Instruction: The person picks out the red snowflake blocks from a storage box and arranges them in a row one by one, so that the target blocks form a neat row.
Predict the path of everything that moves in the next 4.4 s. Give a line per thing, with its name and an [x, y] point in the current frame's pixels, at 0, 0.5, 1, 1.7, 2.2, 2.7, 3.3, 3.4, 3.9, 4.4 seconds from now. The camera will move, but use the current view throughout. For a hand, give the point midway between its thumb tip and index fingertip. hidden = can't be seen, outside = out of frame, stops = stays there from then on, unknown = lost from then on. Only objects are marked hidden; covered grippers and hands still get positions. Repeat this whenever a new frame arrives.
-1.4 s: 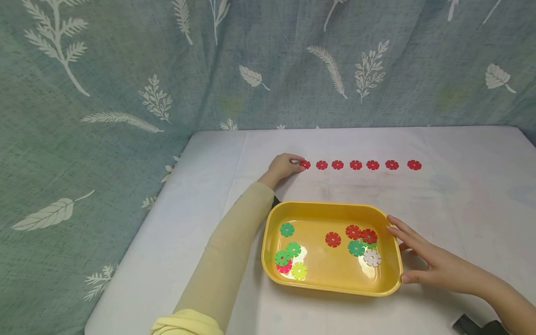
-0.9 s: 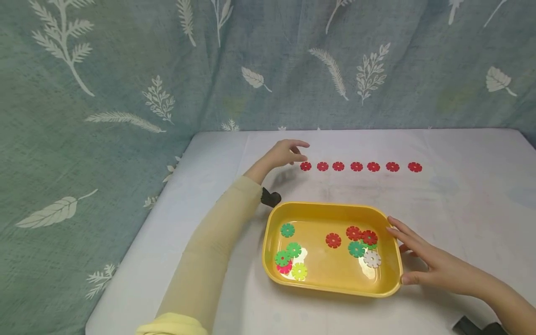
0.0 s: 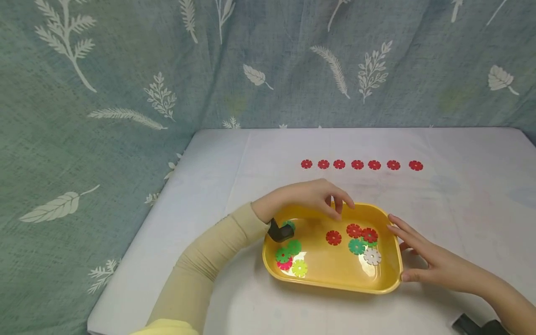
red snowflake block: [333, 237] [335, 238] [334, 238] [333, 238] [338, 234] [345, 233] [330, 175] [322, 162] [299, 144] [289, 146]
left hand: [335, 214] [330, 236] [325, 239] [323, 238] [330, 234] [337, 232] [321, 173] [313, 162] [290, 143] [280, 145]

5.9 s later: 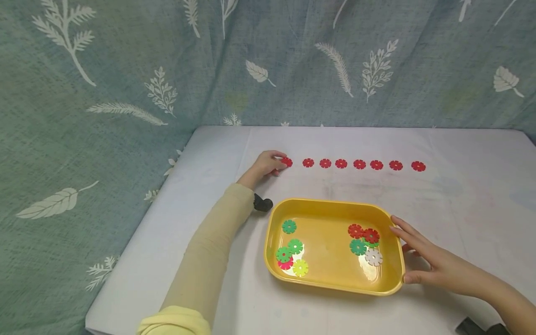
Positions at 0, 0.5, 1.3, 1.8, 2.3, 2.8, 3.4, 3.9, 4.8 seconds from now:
left hand: [276, 161] [278, 162] [279, 162] [279, 159] [292, 139] [335, 175] [350, 222] [350, 230] [341, 243]

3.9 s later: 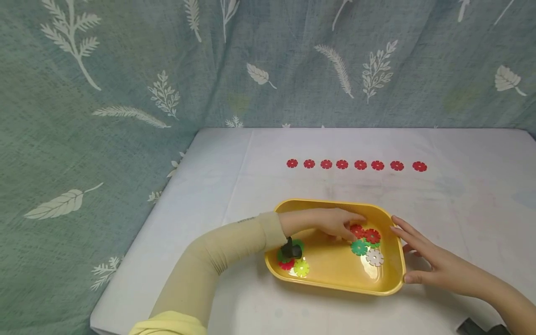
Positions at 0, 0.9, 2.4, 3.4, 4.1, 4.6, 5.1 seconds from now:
red snowflake block: [357, 231] [351, 239] [351, 240] [329, 190] [286, 154] [274, 149] [274, 155]
left hand: [351, 230] [341, 243] [341, 242] [321, 190] [278, 154] [265, 148] [264, 155]

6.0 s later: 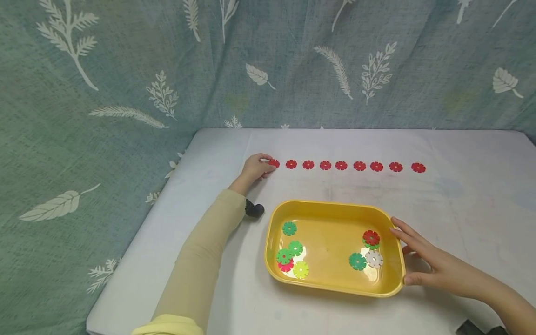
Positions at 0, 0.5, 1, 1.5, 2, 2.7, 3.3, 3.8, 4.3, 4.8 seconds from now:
left hand: [263, 164] [263, 165] [263, 164] [272, 145] [321, 167] [357, 221] [363, 238] [361, 242] stops

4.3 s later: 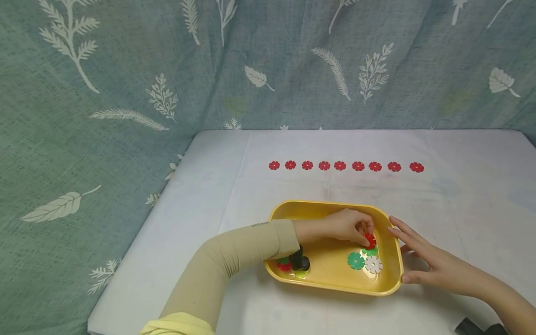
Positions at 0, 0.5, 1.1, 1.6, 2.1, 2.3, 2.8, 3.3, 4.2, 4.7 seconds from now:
red snowflake block: [368, 241] [366, 243] [360, 224] [339, 194] [306, 175] [293, 167] [265, 160] [256, 157] [259, 163] [261, 164]
left hand: [358, 240] [356, 240] [353, 221] [329, 191] [296, 171] [282, 163] [254, 157] [246, 156] [247, 162] [248, 162]

